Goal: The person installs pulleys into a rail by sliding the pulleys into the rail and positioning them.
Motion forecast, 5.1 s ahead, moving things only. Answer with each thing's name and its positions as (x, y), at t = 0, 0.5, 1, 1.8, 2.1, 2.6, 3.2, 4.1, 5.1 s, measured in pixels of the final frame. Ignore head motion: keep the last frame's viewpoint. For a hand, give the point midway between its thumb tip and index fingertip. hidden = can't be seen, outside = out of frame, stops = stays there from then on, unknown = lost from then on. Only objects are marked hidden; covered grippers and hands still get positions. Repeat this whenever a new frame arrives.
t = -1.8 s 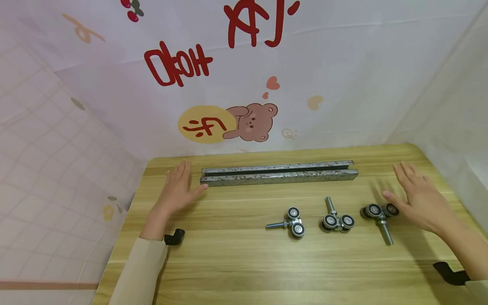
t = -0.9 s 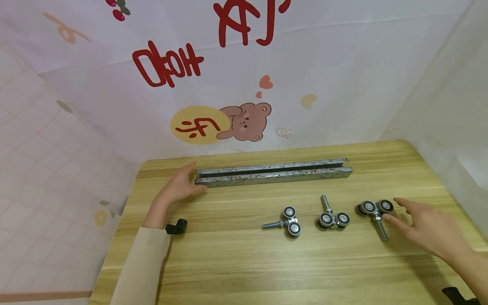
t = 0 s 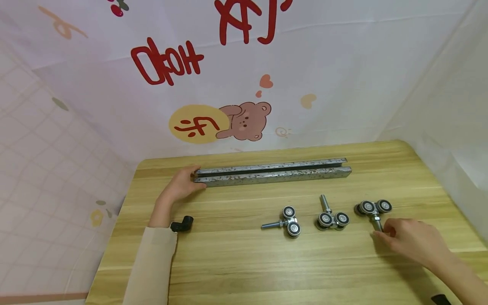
metal four-wheel pulley with bolt: (375, 212) (375, 212) (375, 209) (368, 199) (366, 197) (364, 195) (366, 193) (380, 184) (373, 169)
right hand: (384, 239) (387, 241) (392, 234) (388, 206) (385, 198) (380, 190) (380, 188) (395, 176) (386, 159)

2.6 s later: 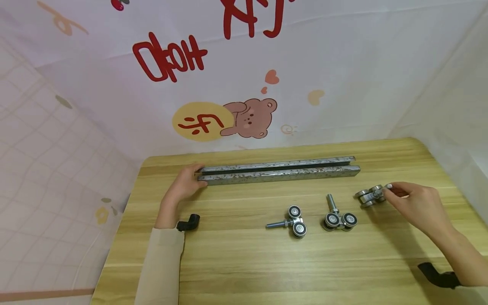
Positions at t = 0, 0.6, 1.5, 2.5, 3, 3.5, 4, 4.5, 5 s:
metal four-wheel pulley with bolt: (373, 195) (376, 193) (390, 184) (384, 168) (376, 166) (370, 165) (365, 164) (361, 164) (357, 164)
right hand: (390, 190) (391, 188) (406, 176) (397, 157) (388, 155) (380, 154) (374, 153) (368, 154) (365, 155)

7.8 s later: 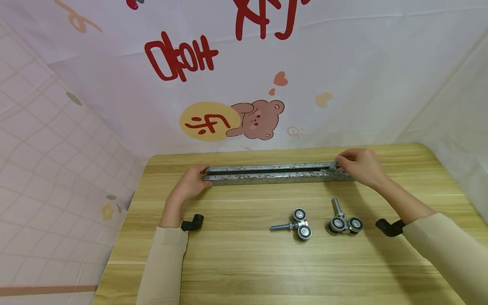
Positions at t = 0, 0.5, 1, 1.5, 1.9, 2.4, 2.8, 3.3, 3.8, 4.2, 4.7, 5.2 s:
metal four-wheel pulley with bolt: (332, 168) (327, 168) (319, 168) (312, 168) (307, 168) (302, 169) (297, 169) (290, 169) (284, 169) (277, 169) (269, 169) (262, 169)
right hand: (339, 157) (333, 158) (323, 159) (316, 160) (311, 160) (305, 161) (300, 161) (292, 162) (284, 162) (277, 163) (269, 164) (261, 164)

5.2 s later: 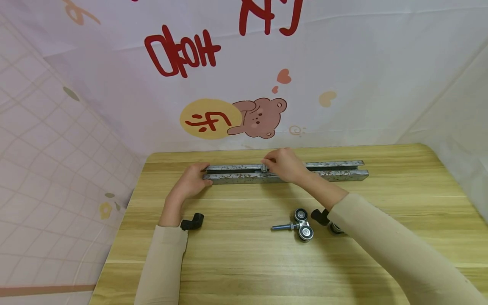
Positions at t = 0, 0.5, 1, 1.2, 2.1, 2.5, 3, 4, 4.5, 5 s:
metal four-wheel pulley with bolt: (264, 169) (259, 169) (249, 170) (245, 170) (235, 170) (232, 170) stops
right hand: (263, 163) (258, 163) (248, 164) (243, 164) (232, 165) (228, 165) (225, 165) (268, 163) (303, 176) (326, 183)

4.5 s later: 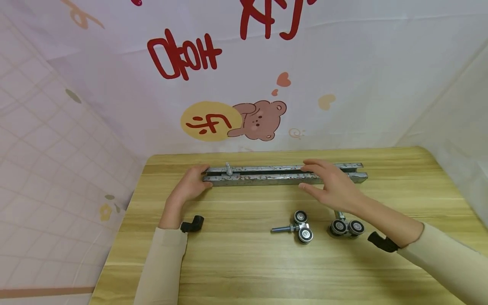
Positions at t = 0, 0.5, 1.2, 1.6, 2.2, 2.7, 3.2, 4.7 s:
metal four-wheel pulley with bolt: (345, 225) (345, 225) (345, 225) (345, 224) (346, 226) (348, 230) (350, 234) (360, 222)
right hand: (303, 178) (325, 185) (332, 203) (335, 206) (338, 207) (341, 206) (346, 213) (373, 216)

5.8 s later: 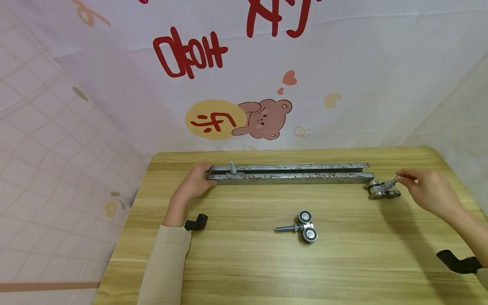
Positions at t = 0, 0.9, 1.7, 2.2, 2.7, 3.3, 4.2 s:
metal four-wheel pulley with bolt: (384, 188) (385, 174) (382, 171) (379, 171) (377, 171) (368, 170) (350, 169)
right hand: (400, 176) (399, 160) (393, 158) (390, 156) (388, 159) (377, 159) (354, 161)

